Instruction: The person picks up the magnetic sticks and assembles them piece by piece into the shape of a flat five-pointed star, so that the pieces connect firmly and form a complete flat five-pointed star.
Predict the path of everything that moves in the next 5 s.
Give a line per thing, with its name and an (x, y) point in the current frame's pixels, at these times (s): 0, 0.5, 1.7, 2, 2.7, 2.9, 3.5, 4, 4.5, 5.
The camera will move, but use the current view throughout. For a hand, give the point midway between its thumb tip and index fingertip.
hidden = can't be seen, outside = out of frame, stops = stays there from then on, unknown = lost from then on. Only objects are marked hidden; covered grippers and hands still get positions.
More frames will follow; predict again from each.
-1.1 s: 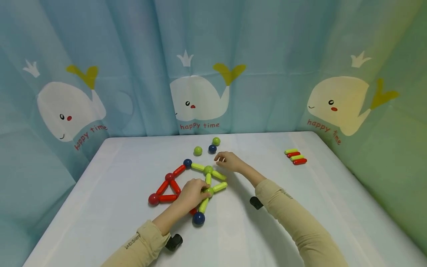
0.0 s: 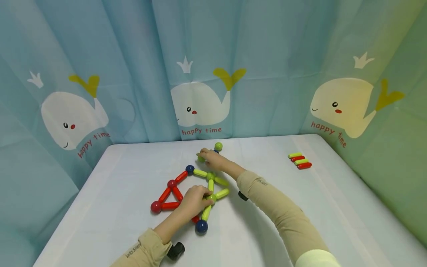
red and green magnetic star assembly: (192, 195) (192, 195) (192, 195) (192, 194) (192, 194) (192, 194) (192, 195) (200, 194) (201, 199) (200, 198)
green magnetic stick: (221, 182) (221, 182) (221, 182) (221, 182) (221, 182) (221, 182) (221, 182) (231, 197) (229, 213) (225, 214)
green magnetic ball: (201, 158) (206, 161) (227, 171) (232, 177) (233, 187) (231, 186) (232, 187) (239, 210) (233, 228) (226, 231)
left hand: (222, 198) (222, 198) (222, 199) (222, 199) (222, 200) (222, 200) (222, 198) (223, 208) (214, 223) (210, 218)
right hand: (209, 159) (213, 163) (234, 171) (239, 178) (241, 187) (239, 187) (239, 188) (249, 209) (262, 199) (276, 183)

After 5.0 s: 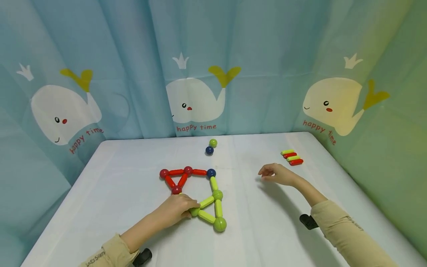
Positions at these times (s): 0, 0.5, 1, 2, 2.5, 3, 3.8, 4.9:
red and green magnetic star assembly: (195, 193) (195, 190) (193, 189) (192, 189) (193, 189) (186, 189) (186, 189) (190, 189)
green magnetic stick: (219, 208) (212, 210) (209, 210) (209, 210) (209, 210) (196, 215) (195, 215) (204, 212)
green magnetic ball: (220, 225) (209, 225) (204, 225) (204, 225) (204, 225) (188, 228) (186, 228) (199, 226)
green magnetic stick: (294, 158) (294, 158) (294, 158) (293, 158) (292, 158) (292, 158) (284, 158) (258, 166)
left hand: (204, 213) (197, 206) (192, 202) (219, 196) (223, 196) (214, 201) (212, 202) (220, 198)
right hand: (269, 178) (276, 174) (282, 171) (304, 159) (304, 158) (303, 158) (294, 157) (268, 168)

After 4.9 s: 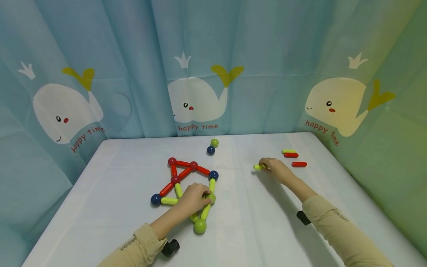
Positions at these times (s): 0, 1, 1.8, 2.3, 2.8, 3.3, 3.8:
green magnetic stick: (260, 167) (236, 180) (222, 194) stops
right hand: (269, 169) (245, 181) (232, 193) (236, 192) (257, 174) (283, 158) (300, 150)

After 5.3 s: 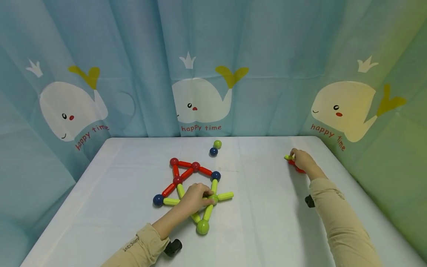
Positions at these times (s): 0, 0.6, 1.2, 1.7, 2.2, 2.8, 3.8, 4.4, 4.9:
green magnetic stick: (290, 157) (289, 158) (287, 157) (273, 157) (257, 165) (228, 175) (219, 178) stops
right hand: (301, 157) (300, 159) (297, 155) (281, 158) (265, 166) (236, 176) (227, 177) (233, 157) (227, 146)

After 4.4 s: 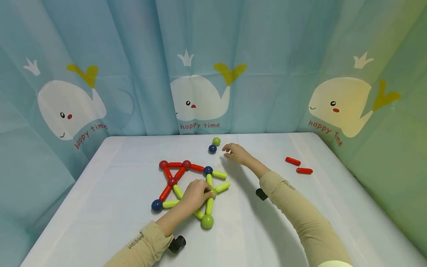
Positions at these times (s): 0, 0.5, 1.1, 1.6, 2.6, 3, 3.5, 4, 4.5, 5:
green magnetic ball: (216, 142) (216, 141) (222, 144) (228, 147) (234, 167) (232, 177) (230, 179) (231, 179) (231, 180) (234, 185)
right hand: (232, 153) (226, 144) (230, 147) (236, 148) (240, 167) (238, 176) (236, 178) (237, 179) (237, 180) (240, 185)

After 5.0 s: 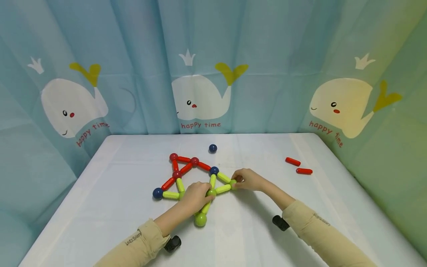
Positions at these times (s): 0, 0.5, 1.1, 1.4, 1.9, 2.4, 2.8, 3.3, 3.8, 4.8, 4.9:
green magnetic stick: (206, 208) (198, 214) (188, 216) (182, 216) (171, 214) (170, 213) hidden hidden hidden hidden hidden
green magnetic ball: (200, 220) (189, 224) (175, 225) (168, 223) (157, 218) (155, 215) stops
green magnetic ball: (234, 185) (235, 200) (228, 214) (223, 218) (210, 225) stops
green magnetic stick: (223, 189) (222, 200) (214, 210) (209, 212) (197, 216) stops
green magnetic stick: (224, 178) (227, 189) (222, 199) (220, 202) (211, 208) stops
red magnetic stick: (304, 171) (304, 171) (304, 171) (304, 171) (303, 170) (304, 171) (304, 170) (302, 170) (302, 170) (288, 166) (283, 166)
left hand: (220, 197) (218, 202) (210, 207) (206, 208) (196, 209) (203, 200) (217, 193) stops
right hand: (240, 185) (246, 194) (280, 175) (292, 171) (305, 169) (310, 171) (309, 173) (309, 172) (309, 172) (293, 168) (289, 168)

